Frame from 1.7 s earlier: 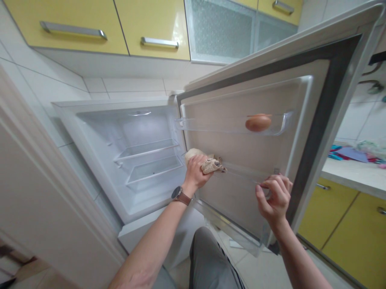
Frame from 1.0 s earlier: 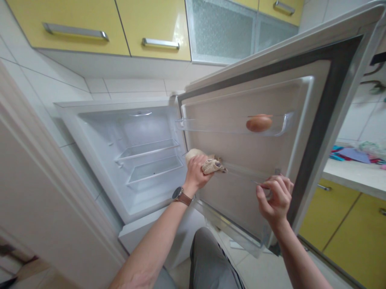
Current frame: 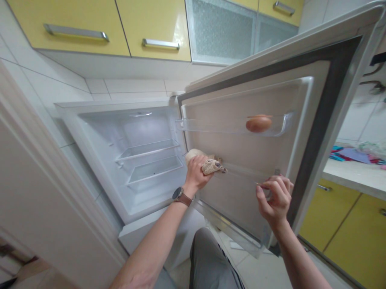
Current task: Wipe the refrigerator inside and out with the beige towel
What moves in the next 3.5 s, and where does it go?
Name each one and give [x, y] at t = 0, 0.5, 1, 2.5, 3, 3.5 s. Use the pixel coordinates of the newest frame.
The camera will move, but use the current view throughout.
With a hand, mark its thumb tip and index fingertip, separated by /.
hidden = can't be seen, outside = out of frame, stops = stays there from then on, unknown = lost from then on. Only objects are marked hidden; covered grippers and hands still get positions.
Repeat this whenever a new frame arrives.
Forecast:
beige patterned towel: [207, 163] [207, 163] [207, 163] [183, 177] [186, 171] hidden
left hand: [214, 169]/[210, 167] [213, 170]/[210, 167] [213, 169]/[210, 167] [168, 172]/[172, 171] [179, 168]/[183, 164] unknown
right hand: [257, 185]/[261, 191] [257, 186]/[261, 192] [257, 187]/[261, 192] [266, 196]/[270, 182] [283, 197]/[316, 179] [293, 199]/[313, 185]

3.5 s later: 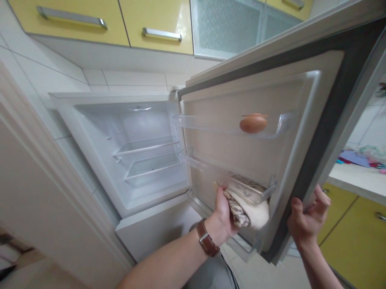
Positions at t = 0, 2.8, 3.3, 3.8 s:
beige patterned towel: hidden hidden [246, 153] [237, 151]
right hand: [291, 199]/[312, 186] [288, 205]/[310, 195] [290, 202]/[310, 193] [291, 197]/[309, 188]

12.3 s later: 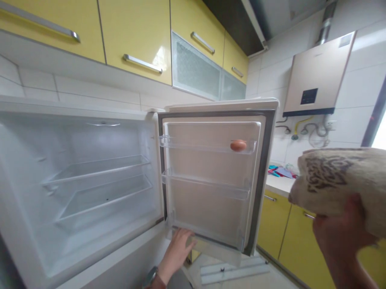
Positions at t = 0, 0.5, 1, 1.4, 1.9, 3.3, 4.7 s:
beige patterned towel: hidden [276, 119] [274, 152] [266, 206] [257, 254] [280, 119] [265, 212]

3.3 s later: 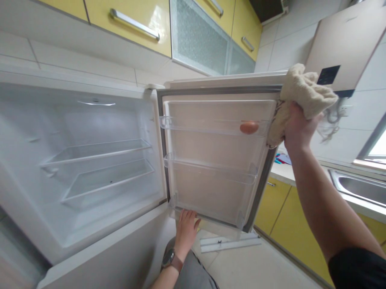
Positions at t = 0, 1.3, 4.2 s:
beige patterned towel: [300, 98] [267, 196] [191, 259]
left hand: [198, 219]/[199, 217] [198, 219]/[199, 216] [187, 264]/[186, 246]
right hand: [291, 102]/[307, 98] [257, 197]/[258, 198] [200, 260]/[196, 243]

